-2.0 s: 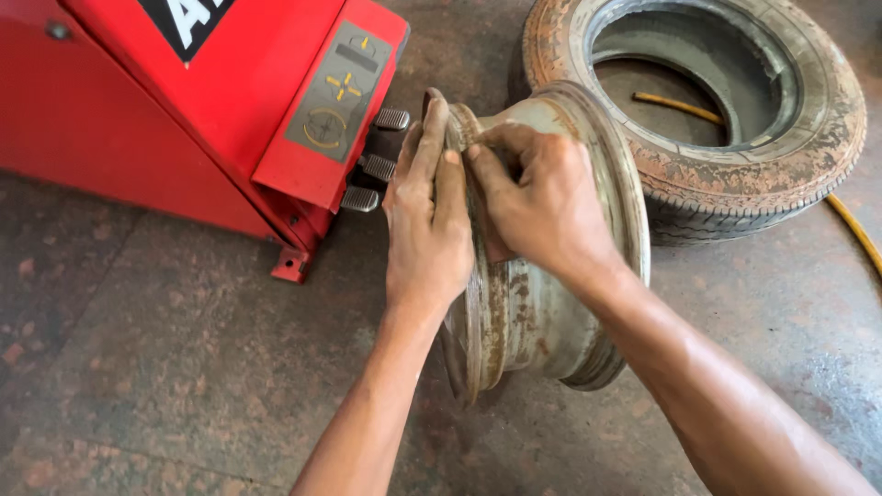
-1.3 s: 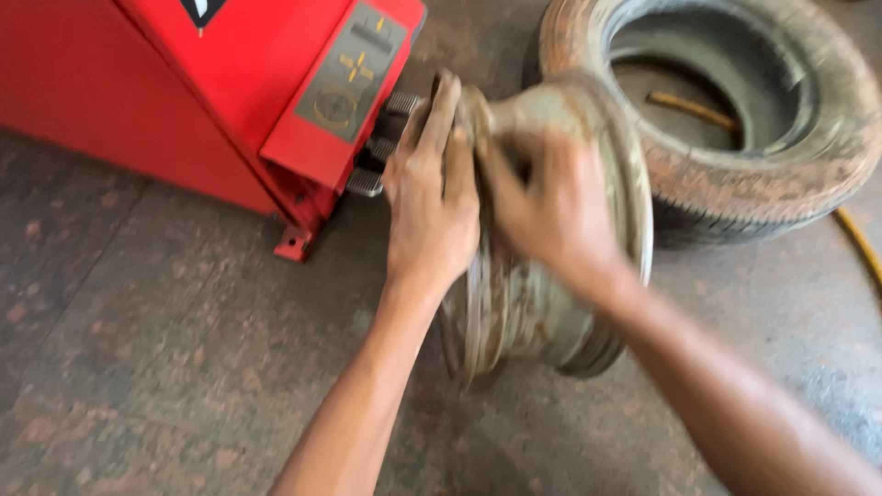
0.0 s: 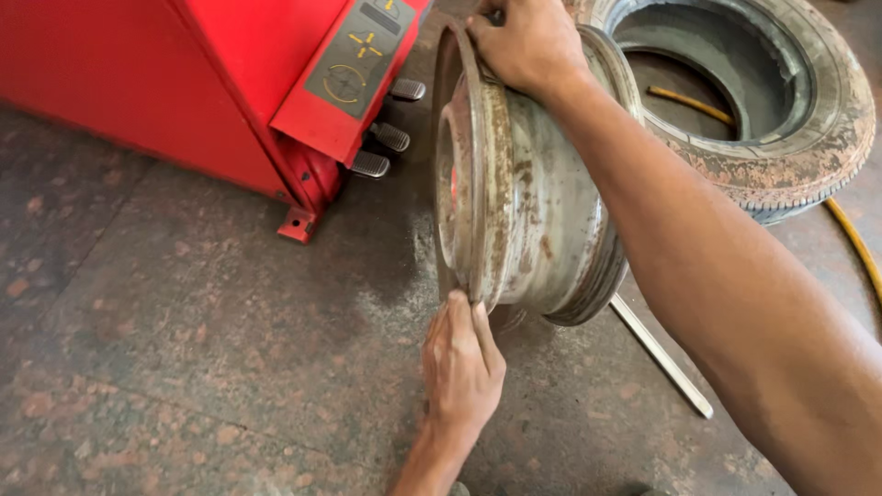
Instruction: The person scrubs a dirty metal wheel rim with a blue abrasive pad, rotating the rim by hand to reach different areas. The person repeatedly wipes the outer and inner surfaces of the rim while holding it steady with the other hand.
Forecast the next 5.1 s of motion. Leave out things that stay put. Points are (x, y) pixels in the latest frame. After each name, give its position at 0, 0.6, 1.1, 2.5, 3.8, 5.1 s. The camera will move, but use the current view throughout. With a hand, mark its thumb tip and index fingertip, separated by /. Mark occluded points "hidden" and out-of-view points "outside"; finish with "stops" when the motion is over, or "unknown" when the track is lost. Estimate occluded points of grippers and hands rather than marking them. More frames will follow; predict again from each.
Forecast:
rusty metal wheel rim: (535, 176) (543, 237) (541, 208) (545, 217) (547, 231) (559, 244)
blue abrasive pad: (491, 41) (516, 205) (520, 236) (503, 105) (572, 157) (578, 192)
left hand: (479, 308)/(472, 300) (469, 126)/(441, 72) (451, 75)/(443, 50) (459, 85)/(452, 61) (558, 165)/(528, 132) (484, 173)/(484, 107)
right hand: (469, 22)/(486, 14) (500, 193)/(502, 178) (501, 199)/(503, 194) (490, 90)/(504, 83) (613, 110)/(595, 101) (568, 177)/(558, 168)

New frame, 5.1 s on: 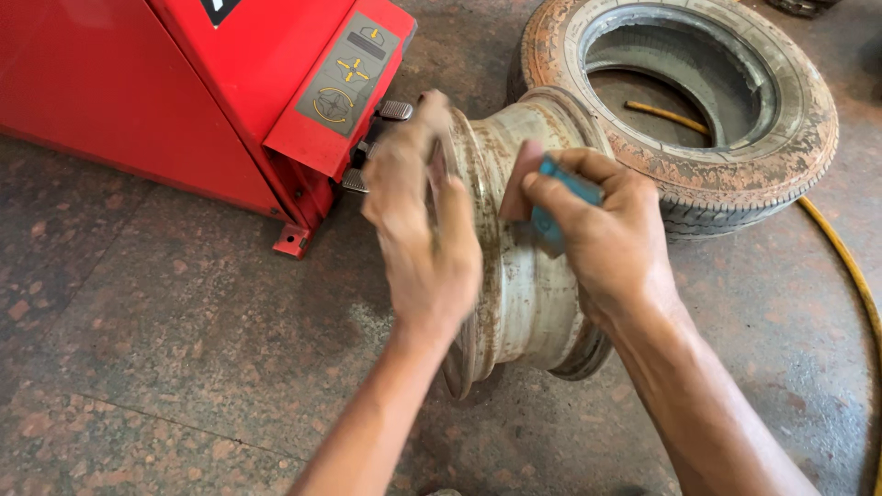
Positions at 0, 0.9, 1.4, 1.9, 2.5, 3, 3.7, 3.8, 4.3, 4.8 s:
rusty metal wheel rim: (526, 242) (529, 230) (528, 234) (515, 227) (511, 221) (520, 220) (516, 219) (516, 223) (512, 229) (504, 224)
blue abrasive pad: (544, 196) (502, 191) (464, 99) (473, 110) (493, 179) (492, 224) (495, 182) (466, 107) (463, 117) (475, 163)
left hand: (454, 179)/(452, 120) (436, 117)/(426, 83) (439, 127)/(431, 93) (433, 128)/(420, 99) (434, 141)/(423, 104) (426, 102)/(418, 75) (428, 109)/(420, 84) (432, 115)/(423, 91) (433, 127)/(426, 100) (436, 145)/(422, 106)
right hand: (533, 182)/(527, 175) (485, 185)/(477, 189) (458, 100)/(468, 100) (455, 106)/(451, 107) (474, 171)/(470, 165) (477, 208)/(478, 211) (481, 180)/(483, 184) (451, 104)/(470, 112) (448, 103)/(468, 116) (473, 152)/(471, 154)

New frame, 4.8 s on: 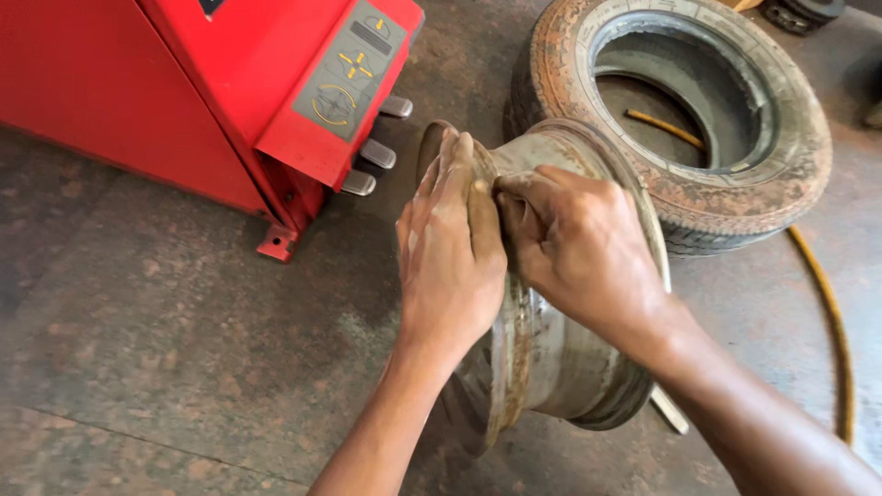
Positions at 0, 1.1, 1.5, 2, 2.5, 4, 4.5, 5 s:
rusty metal wheel rim: (546, 282) (545, 272) (548, 264) (546, 263) (543, 270) (534, 280) (551, 283) (549, 266)
blue abrasive pad: (513, 207) (514, 200) (529, 191) (530, 216) (504, 157) (563, 43) (569, 152) (509, 136)
left hand: (476, 188)/(458, 136) (469, 134)/(453, 104) (469, 126)/(453, 99) (468, 120)/(451, 94) (471, 121)/(453, 94) (529, 329)/(498, 257) (482, 407)/(490, 331) (473, 138)/(455, 92)
right hand: (513, 196)/(507, 194) (526, 205)/(514, 194) (537, 189)/(531, 185) (536, 234)/(505, 198) (523, 176)/(493, 156) (552, 45)/(551, 37) (534, 152)/(529, 136) (490, 139)/(477, 140)

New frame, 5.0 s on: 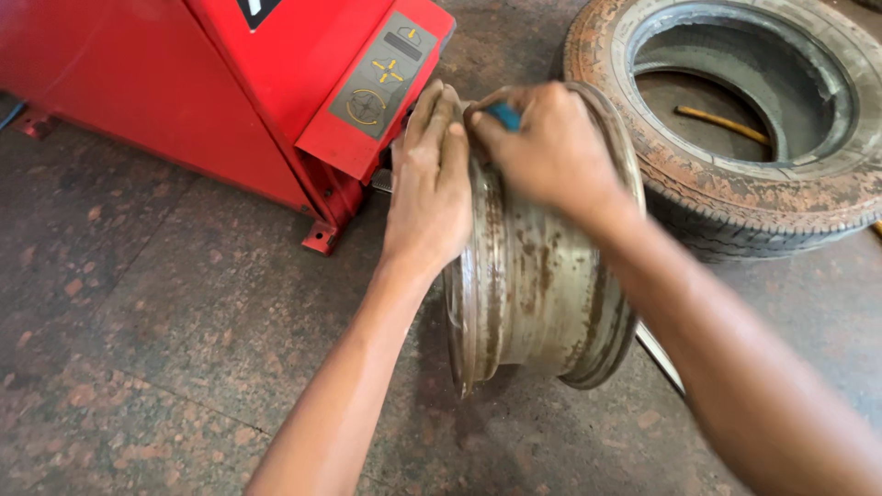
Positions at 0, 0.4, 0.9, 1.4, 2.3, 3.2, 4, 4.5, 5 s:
rusty metal wheel rim: (540, 237) (537, 241) (540, 231) (541, 228) (538, 220) (522, 221) (515, 217) (523, 230) (523, 227)
blue abrasive pad: (502, 117) (485, 114) (500, 186) (503, 163) (485, 116) (461, 185) (447, 183) (444, 126) (449, 173)
left hand: (457, 118)/(447, 80) (452, 138)/(447, 101) (453, 124)/(445, 93) (459, 119)/(447, 87) (451, 95)/(453, 72) (470, 227)/(445, 177) (467, 246)/(438, 191) (476, 270)/(446, 222) (481, 296)/(454, 252)
right hand: (481, 120)/(474, 124) (468, 116)/(479, 123) (495, 183)/(508, 201) (504, 166)/(506, 154) (494, 122)/(472, 103) (468, 210)/(442, 165) (474, 226)/(431, 175) (448, 134)/(419, 110) (477, 198)/(436, 169)

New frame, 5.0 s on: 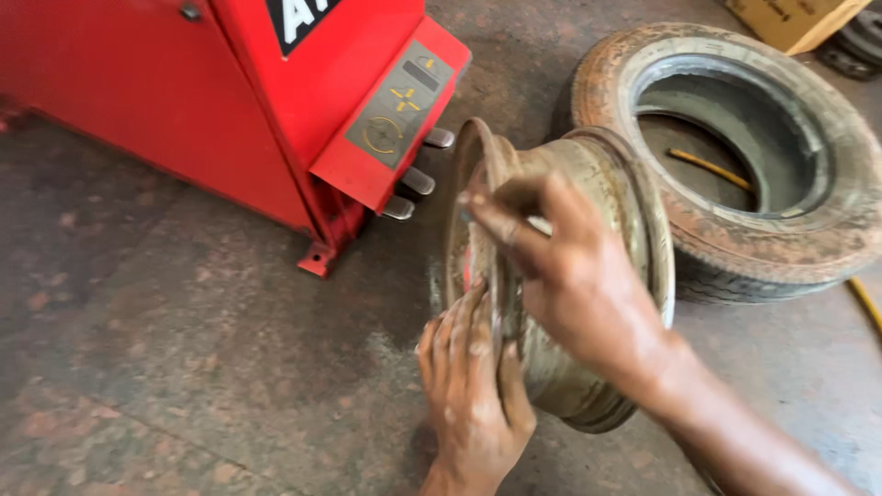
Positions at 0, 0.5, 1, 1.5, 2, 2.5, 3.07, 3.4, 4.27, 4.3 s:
rusty metal wheel rim: (557, 276) (554, 274) (541, 253) (551, 285) (549, 268) (555, 268) (544, 267) (543, 258) (536, 243) (535, 243)
blue abrasive pad: (485, 214) (489, 197) (489, 127) (476, 253) (523, 246) (511, 129) (530, 250) (528, 203) (544, 269) (543, 269)
left hand: (507, 342)/(483, 294) (504, 350)/(474, 298) (483, 338)/(472, 341) (467, 285)/(462, 244) (479, 288)/(464, 234) (480, 213)/(470, 162) (477, 213)/(469, 162) (474, 200)/(468, 153) (474, 174)/(465, 133) (473, 173)/(464, 131)
right hand: (511, 241)/(473, 209) (545, 226)/(478, 195) (509, 146)/(473, 115) (501, 236)/(472, 196) (520, 251)/(496, 213) (502, 134)/(516, 151) (509, 214)/(506, 201) (508, 209)/(505, 197) (513, 247)/(528, 249) (513, 245)/(531, 251)

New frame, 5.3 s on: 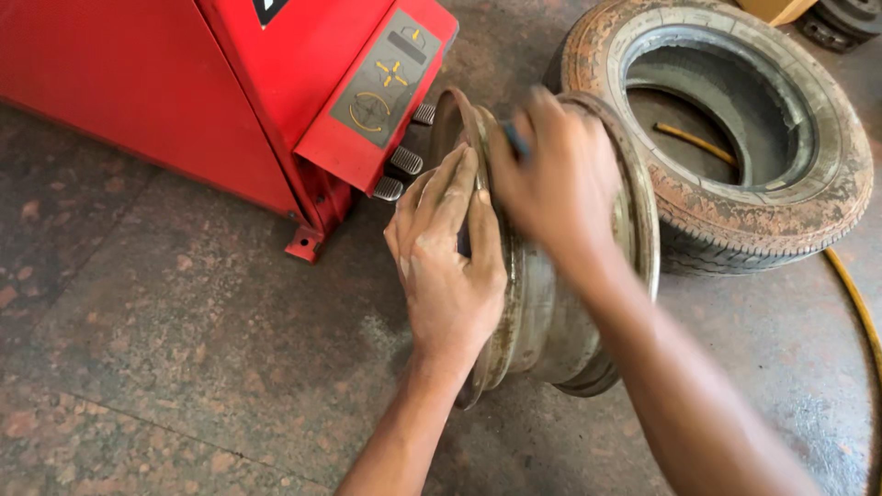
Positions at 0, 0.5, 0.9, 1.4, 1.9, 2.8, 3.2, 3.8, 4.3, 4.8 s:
rusty metal wheel rim: (544, 245) (543, 233) (544, 233) (553, 246) (543, 245) (558, 262) (567, 267) (559, 262) (554, 260) (548, 251)
blue abrasive pad: (515, 138) (529, 194) (532, 182) (507, 98) (525, 194) (531, 153) (521, 168) (514, 227) (517, 186) (502, 100)
left hand: (485, 198)/(469, 146) (489, 196)/(476, 147) (489, 201)/(473, 154) (493, 195)/(481, 154) (486, 177)/(477, 138) (495, 281)/(492, 289) (486, 185)/(476, 141) (483, 177)/(478, 138) (487, 175)/(479, 135) (495, 202)/(478, 157)
right hand: (504, 133)/(535, 142) (509, 188)/(544, 207) (505, 179)/(538, 186) (490, 99)/(518, 88) (504, 176)/(529, 191) (510, 142)/(537, 149) (521, 164)/(528, 156) (521, 205)/(516, 187) (519, 192)/(530, 189) (497, 96)/(505, 102)

